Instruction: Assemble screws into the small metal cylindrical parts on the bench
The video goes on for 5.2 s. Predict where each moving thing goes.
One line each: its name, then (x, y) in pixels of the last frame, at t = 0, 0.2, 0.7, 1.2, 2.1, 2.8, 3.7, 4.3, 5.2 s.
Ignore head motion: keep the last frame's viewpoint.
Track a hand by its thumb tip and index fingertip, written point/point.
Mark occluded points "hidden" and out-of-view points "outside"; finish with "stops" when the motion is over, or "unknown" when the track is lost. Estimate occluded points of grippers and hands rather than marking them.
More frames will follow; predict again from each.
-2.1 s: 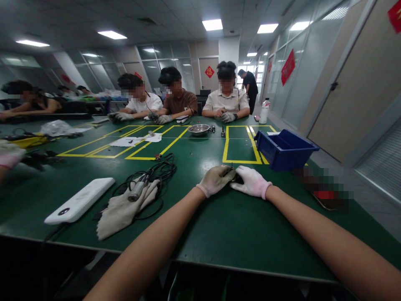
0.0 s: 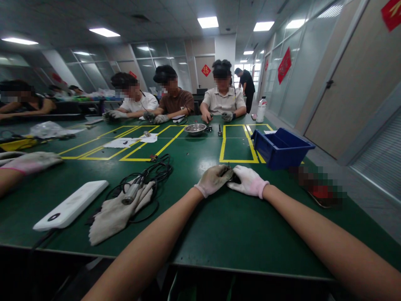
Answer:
left hand: (232, 171)/(232, 175) (233, 172)/(232, 175) (233, 173)/(233, 174) (232, 174)/(233, 174) (233, 173)/(232, 174) (232, 174)/(231, 175) (233, 173)/(231, 174) (233, 174)/(232, 175) (206, 171)/(213, 164)

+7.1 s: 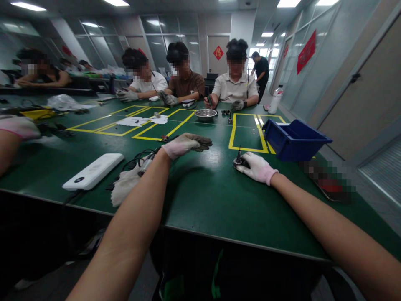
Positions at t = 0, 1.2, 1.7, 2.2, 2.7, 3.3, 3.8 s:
left hand: (202, 148)/(212, 142) (243, 157)/(243, 155) (241, 160)/(243, 159) (241, 172)/(239, 167) (240, 173)/(238, 165) (241, 174)/(238, 163) (238, 169)/(236, 165)
right hand: (239, 167)/(241, 163) (236, 172)/(237, 164) (240, 163)/(241, 164) (238, 157)/(238, 156) (235, 160)/(234, 157) (234, 163)/(237, 161) (237, 160)/(239, 158)

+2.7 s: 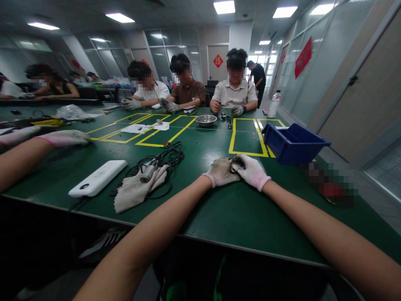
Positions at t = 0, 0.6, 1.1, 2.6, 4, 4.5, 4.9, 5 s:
small metal cylindrical part with shaft: (236, 166) (235, 165) (236, 165) (231, 161) (229, 162) (237, 143) (237, 133) (236, 132)
left hand: (240, 177)/(238, 169) (241, 178)/(238, 168) (238, 173)/(236, 169) (234, 167)/(228, 163) (235, 172)/(230, 162) (236, 162)/(231, 151) (235, 149)/(229, 143) (236, 149)/(230, 143)
right hand: (234, 165)/(234, 162) (234, 168)/(237, 166) (237, 165)/(238, 163) (244, 157)/(240, 158) (240, 157)/(239, 153) (233, 143)/(235, 144) (234, 133)/(236, 134) (234, 131)/(236, 133)

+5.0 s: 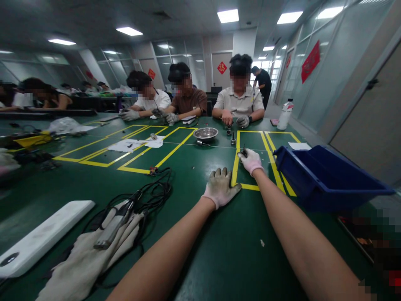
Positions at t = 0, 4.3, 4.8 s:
small metal cylindrical part with shaft: (242, 154) (227, 189) (228, 193)
left hand: (242, 185)/(234, 173) (236, 196)/(233, 185) (238, 201)/(236, 192)

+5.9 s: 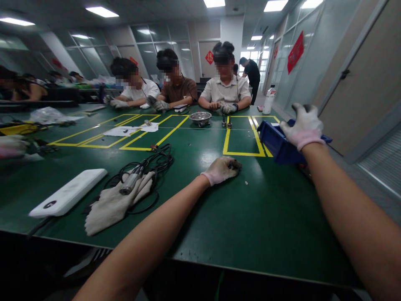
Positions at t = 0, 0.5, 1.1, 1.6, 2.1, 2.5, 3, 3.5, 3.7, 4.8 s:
small metal cylindrical part with shaft: (234, 166) (220, 153) (229, 160) (234, 159) (233, 161) (233, 159) (233, 159) (229, 160) (229, 160) (223, 164)
left hand: (238, 173)/(241, 167) (232, 162)/(232, 153) (234, 155)/(236, 158) (236, 161)/(235, 161) (237, 162)/(227, 168) (234, 158)/(230, 159) (235, 163)/(233, 159) (231, 163)/(232, 154) (230, 165)/(232, 153) unknown
right hand: (282, 119)/(293, 106) (233, 164)/(227, 152) (238, 158)/(237, 162) (239, 158)/(237, 153) (239, 160)/(238, 155) (240, 160)/(237, 154) (240, 162)/(233, 155) (239, 165)/(230, 156) (236, 169)/(228, 159) (228, 167)/(229, 167)

